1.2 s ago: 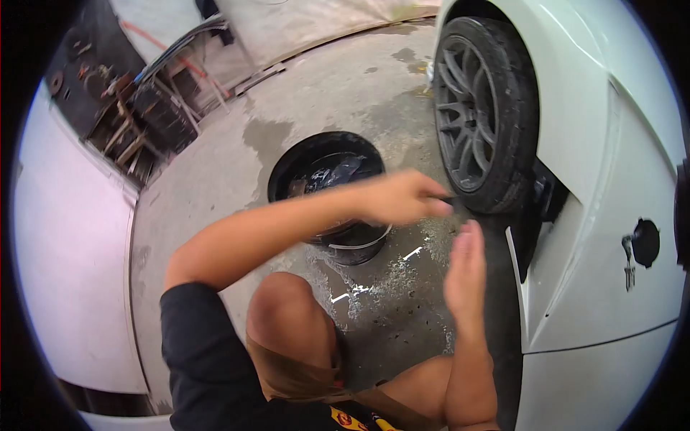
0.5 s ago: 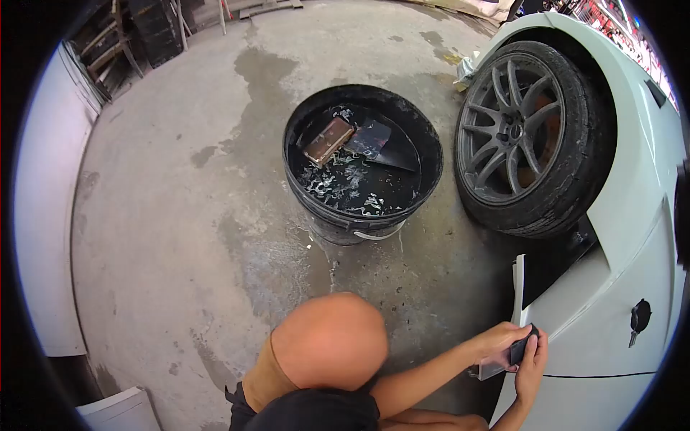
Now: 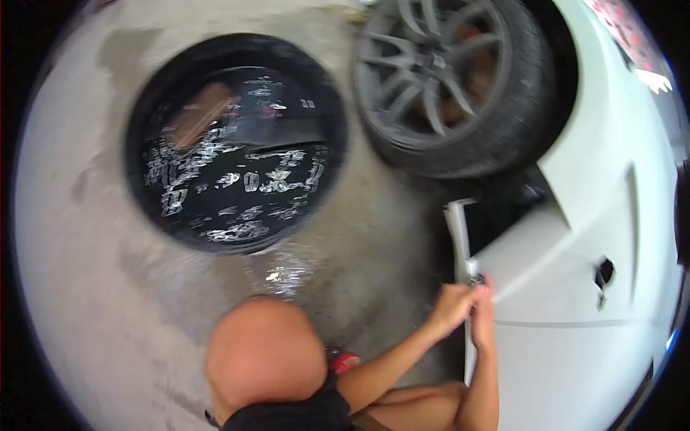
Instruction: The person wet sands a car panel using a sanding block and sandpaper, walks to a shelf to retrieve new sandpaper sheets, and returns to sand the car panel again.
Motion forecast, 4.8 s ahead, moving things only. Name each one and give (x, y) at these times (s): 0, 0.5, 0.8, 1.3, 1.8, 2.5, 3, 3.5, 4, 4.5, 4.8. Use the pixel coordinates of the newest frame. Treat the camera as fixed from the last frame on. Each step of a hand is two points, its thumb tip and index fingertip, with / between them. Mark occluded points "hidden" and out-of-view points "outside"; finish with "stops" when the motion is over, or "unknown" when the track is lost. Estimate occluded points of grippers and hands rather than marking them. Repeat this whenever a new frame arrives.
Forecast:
sanding block with dark sandpaper: (472, 280) (478, 269) (477, 252) (472, 256) (498, 228) (504, 215) (508, 213) (510, 215) (509, 216) (510, 212) (504, 207)
left hand: (480, 289)/(479, 301) (489, 272)/(485, 257) (489, 265)/(498, 248) (458, 240)/(474, 227) (501, 238)/(514, 224) (515, 230)/(522, 220) (516, 226)/(527, 217) (522, 228)/(526, 217) (517, 227)/(527, 217) (519, 226)/(529, 216) (515, 222)/(519, 221)
right hand: (486, 289)/(479, 276) (490, 279)/(486, 270) (499, 303)/(499, 297) (497, 279)/(500, 267) (505, 289)/(515, 272) (473, 299)/(477, 293) (468, 306)/(473, 297) stops

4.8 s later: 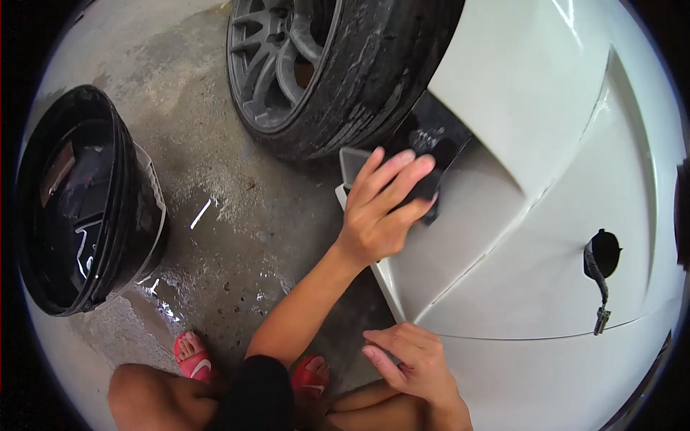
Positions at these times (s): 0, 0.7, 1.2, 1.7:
sanding block with dark sandpaper: (391, 181) (387, 160) stops
left hand: (419, 201)/(423, 198) (413, 189)/(411, 190) (419, 184)/(417, 182) (418, 190)/(417, 188)

